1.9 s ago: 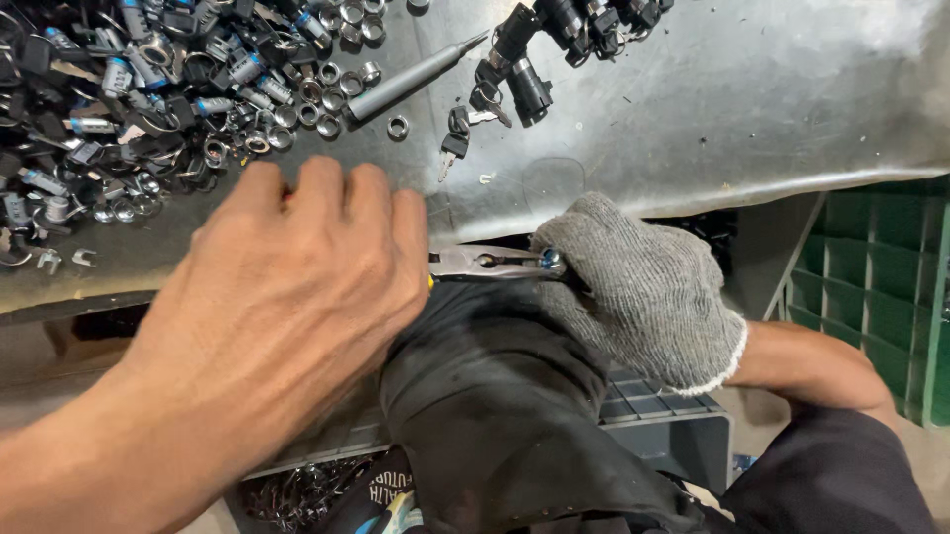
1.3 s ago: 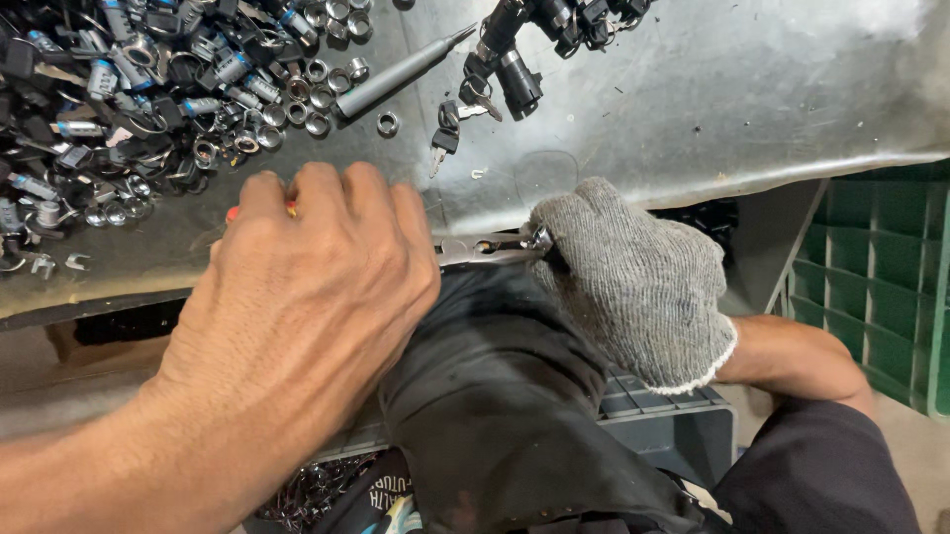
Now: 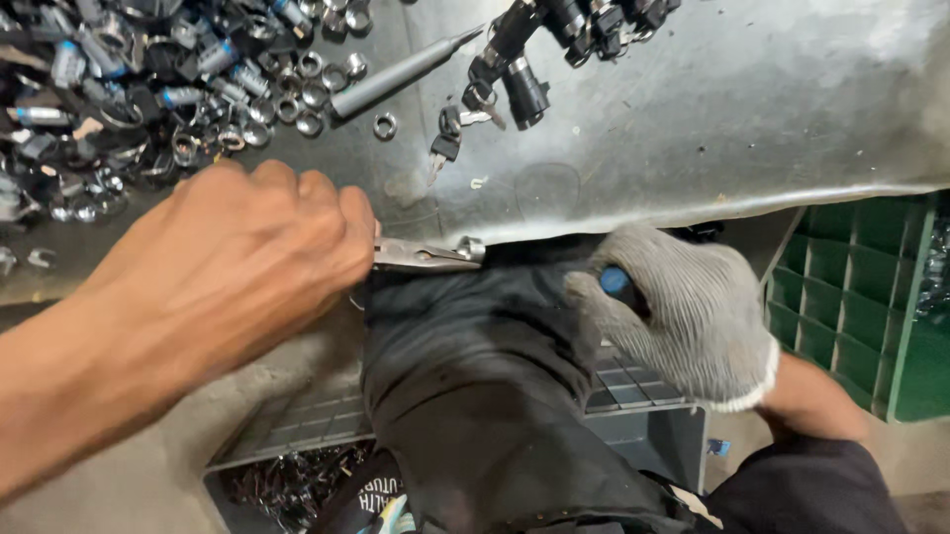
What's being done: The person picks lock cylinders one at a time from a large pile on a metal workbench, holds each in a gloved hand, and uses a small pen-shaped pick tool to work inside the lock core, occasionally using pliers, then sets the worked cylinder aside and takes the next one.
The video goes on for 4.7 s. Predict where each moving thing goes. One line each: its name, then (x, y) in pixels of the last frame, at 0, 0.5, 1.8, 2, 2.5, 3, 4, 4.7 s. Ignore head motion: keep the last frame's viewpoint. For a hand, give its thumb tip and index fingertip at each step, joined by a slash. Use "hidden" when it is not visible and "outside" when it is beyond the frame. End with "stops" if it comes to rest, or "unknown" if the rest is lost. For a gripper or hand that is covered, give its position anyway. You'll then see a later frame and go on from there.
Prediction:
red and yellow needle-nose pliers: (380, 252) (330, 164) (351, 176) stops
gray pen-shaped pick tool: (398, 73) (398, 73) (398, 73) (415, 60) (400, 123) (400, 146) (451, 109) (489, 157)
black lock cylinder with blue core: (623, 288) (562, 235) (514, 233) (520, 228) (530, 169) (517, 169) (538, 176) (531, 190)
pair of black-headed keys on a ring: (447, 138) (447, 138) (447, 138) (447, 138) (447, 138) (447, 138) (452, 165) (499, 196)
chrome lock cap ring: (471, 249) (419, 151) hidden hidden hidden hidden hidden hidden
left hand: (298, 246)/(294, 213) (279, 184)/(263, 157) (408, 157)/(389, 124) (413, 89)/(394, 43) (404, 141)/(403, 109) (422, 134)/(419, 110) (468, 124)/(456, 98) (504, 178)/(512, 152)
right hand: (553, 294)/(585, 289) (510, 246)/(538, 230) (472, 240)/(495, 234) (478, 237)/(499, 232) (487, 161)/(510, 155) (496, 165)/(502, 148) (513, 176)/(524, 152) (507, 183)/(512, 160)

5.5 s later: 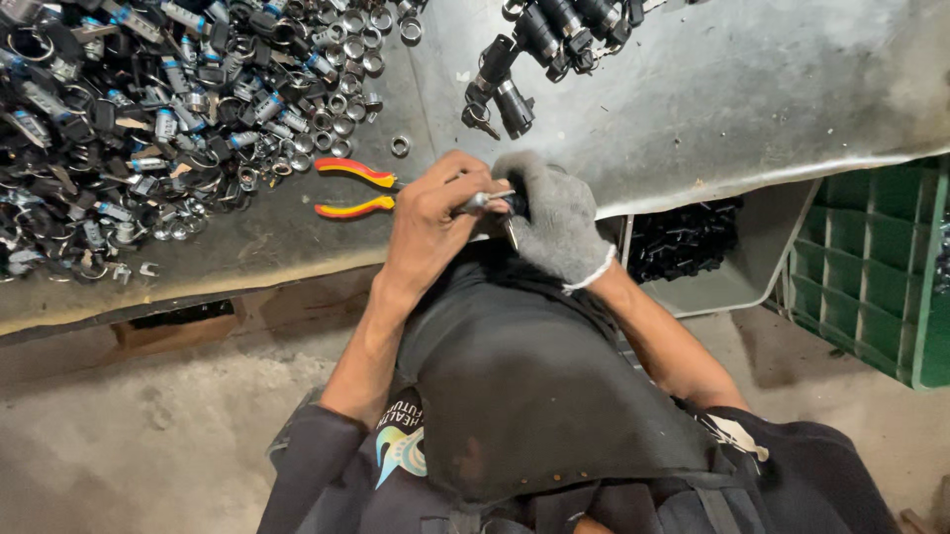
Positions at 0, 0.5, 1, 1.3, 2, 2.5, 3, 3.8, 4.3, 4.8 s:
gray pen-shaped pick tool: (478, 202) (458, 222) (401, 237) (413, 253) (502, 263) (463, 291) (361, 360) (431, 320) (464, 305) (399, 303)
black lock cylinder with blue core: (515, 205) (584, 210) (566, 249) (561, 262) (581, 232) (528, 267) (497, 335) (522, 340) (515, 336) (504, 331)
pair of black-headed keys on a ring: (502, 218) (538, 202) (538, 220) (538, 230) (538, 252) (491, 276) hidden hidden hidden hidden
left hand: (488, 200)/(503, 181) (499, 222)/(480, 172) (390, 231)/(401, 217) (424, 261)/(392, 216) (544, 268)/(532, 242) (498, 286)/(482, 272) (269, 377)/(378, 374) (391, 318)/(454, 338) (453, 283)/(464, 326) (362, 301)/(414, 340)
right hand: (503, 202)/(510, 170) (548, 230)/(572, 183) (540, 251)/(552, 204) (544, 261)/(528, 232) (577, 239)/(565, 218) (524, 278)/(522, 260) (489, 348)/(476, 316) (510, 367)/(505, 319) (492, 345)/(499, 327) (528, 316)/(497, 340)

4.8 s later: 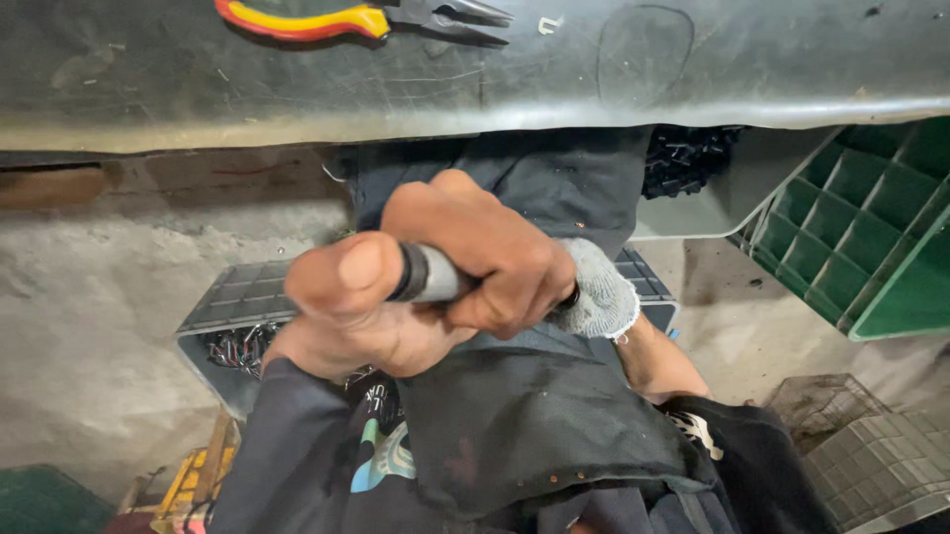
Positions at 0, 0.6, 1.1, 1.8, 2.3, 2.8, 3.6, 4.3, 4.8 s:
gray pen-shaped pick tool: (453, 276) (480, 281) (503, 273) (326, 348) (233, 262) (244, 258) (429, 196) (470, 266) (428, 277)
black lock cylinder with blue core: (570, 295) hidden hidden (543, 298) (506, 218) hidden hidden hidden hidden
left hand: (363, 274)/(431, 312) (434, 272)/(454, 307) (496, 255)/(481, 286) (188, 432)/(384, 396) (58, 281)/(246, 292) (120, 261)/(263, 262) (416, 173)/(431, 219) (476, 274)/(512, 279) (419, 297)/(477, 299)
right hand: (623, 279)/(552, 305) (441, 296)/(451, 287) (490, 311)/(481, 284) (515, 324)/(499, 278) (495, 257)/(476, 198) outside (759, 152)/(804, 141) unknown

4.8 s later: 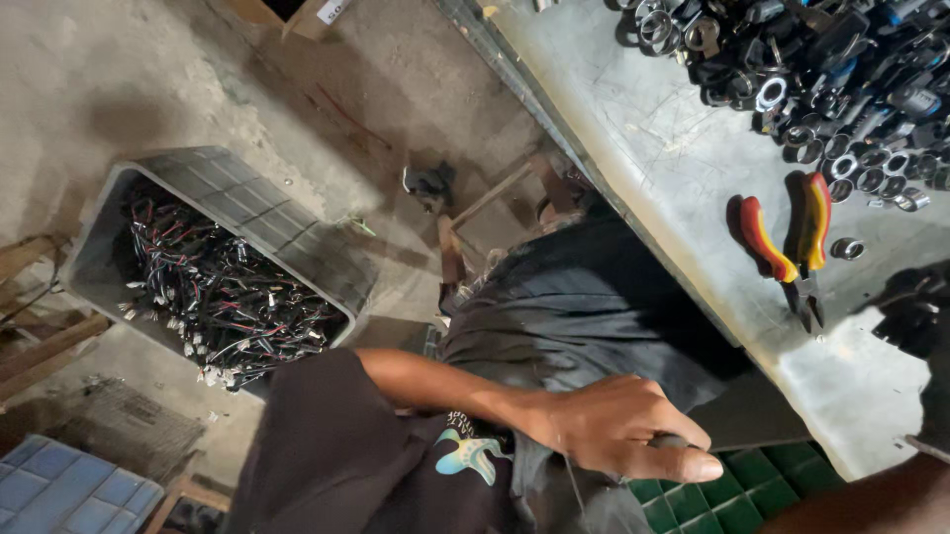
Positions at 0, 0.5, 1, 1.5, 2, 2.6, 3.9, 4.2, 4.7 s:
gray pen-shaped pick tool: (668, 442) (681, 441) (678, 426) (662, 393) (700, 421) (753, 425) (812, 438) (778, 455) (763, 448)
black lock cylinder with blue core: hidden hidden hidden (764, 430) (780, 461) (781, 488) (822, 461) (830, 466) (823, 470)
pair of black-headed keys on a ring: hidden hidden hidden hidden (733, 427) (756, 458) (826, 355) stops
chrome lock cap ring: hidden hidden hidden hidden hidden hidden (813, 446) (824, 460) (820, 468)
left hand: (709, 473)/(671, 476) (716, 465)/(674, 471) (701, 455)/(702, 450) (703, 408)/(707, 393) (727, 444)/(723, 423) (774, 463)/(744, 449) (809, 444)/(805, 412) (778, 459)/(794, 427) (761, 450)/(773, 430)

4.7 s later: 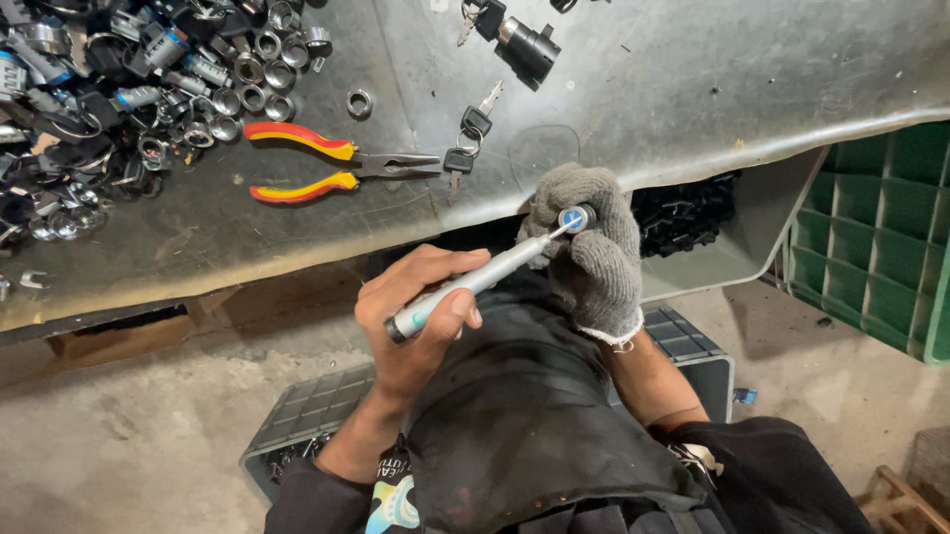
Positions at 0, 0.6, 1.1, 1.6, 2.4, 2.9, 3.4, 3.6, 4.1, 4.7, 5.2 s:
gray pen-shaped pick tool: (475, 282) (492, 304) (486, 315) (496, 326) (501, 278) (515, 247) (521, 261) (514, 248) (409, 239) (368, 252) (462, 133)
black lock cylinder with blue core: (577, 218) (587, 243) (577, 252) (580, 271) (547, 222) (566, 204) (575, 208) (567, 202) (517, 159) (528, 68) (580, 200)
pair of black-headed keys on a ring: (468, 141) (468, 141) (468, 141) (468, 141) (468, 141) (468, 141) (468, 141) (468, 141) (468, 141) (468, 141) (473, 199)
chrome lock cap ring: (573, 220) (587, 242) (577, 251) (577, 269) (546, 221) (565, 203) (573, 208) (563, 203) (506, 160) hidden hidden
left hand: (465, 290)/(474, 257) (487, 311)/(494, 282) (480, 312)/(487, 289) (493, 389)/(493, 305) (502, 287)/(498, 253) (509, 269)/(511, 221) (520, 265)/(515, 231) (512, 253)/(509, 221) (417, 247)/(402, 210) (386, 256)/(356, 212) (482, 145)/(449, 118)
right hand: (575, 247)/(561, 205) (551, 239)/(546, 244) (534, 243)/(534, 262) (533, 258)/(537, 275) (488, 220)/(517, 226) (519, 182)/(526, 188) (518, 187)/(525, 186) (513, 172)/(523, 203) (457, 161)/(505, 158) (515, 105)/(516, 55) (554, 207)/(573, 173)

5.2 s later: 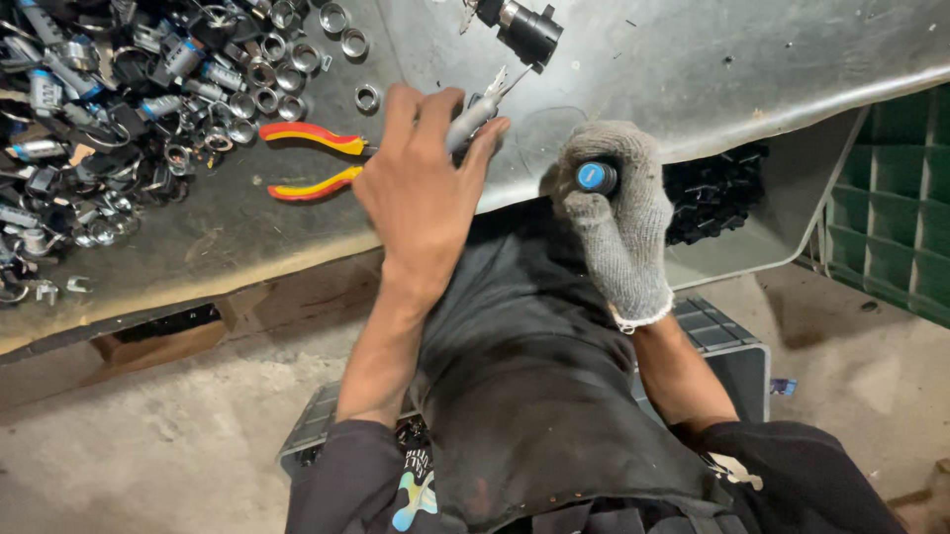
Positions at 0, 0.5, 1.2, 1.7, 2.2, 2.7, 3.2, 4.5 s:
gray pen-shaped pick tool: (473, 117) (462, 258) (494, 262) (410, 250) (447, 260) (416, 340) (472, 313) (483, 309)
black lock cylinder with blue core: (597, 177) (581, 208) (550, 249) (599, 245) (563, 270) (553, 276) (555, 286) (589, 313)
pair of black-headed keys on a ring: (486, 183) (496, 243) (528, 251) (545, 237) hidden hidden hidden hidden
left hand: (494, 128)/(460, 102) (507, 243)/(494, 226) (524, 254)/(509, 247) (421, 250)/(431, 215) (432, 292)/(408, 250) (411, 390)/(397, 313) (504, 312)/(475, 280) (530, 313)/(497, 288)
right hand: (570, 185)/(588, 150) (565, 216)/(569, 180) (527, 257)/(532, 224) (562, 286)/(573, 218) (530, 292)/(525, 243) (530, 297)/(519, 249) (538, 306)/(518, 257) (552, 324)/(552, 295)

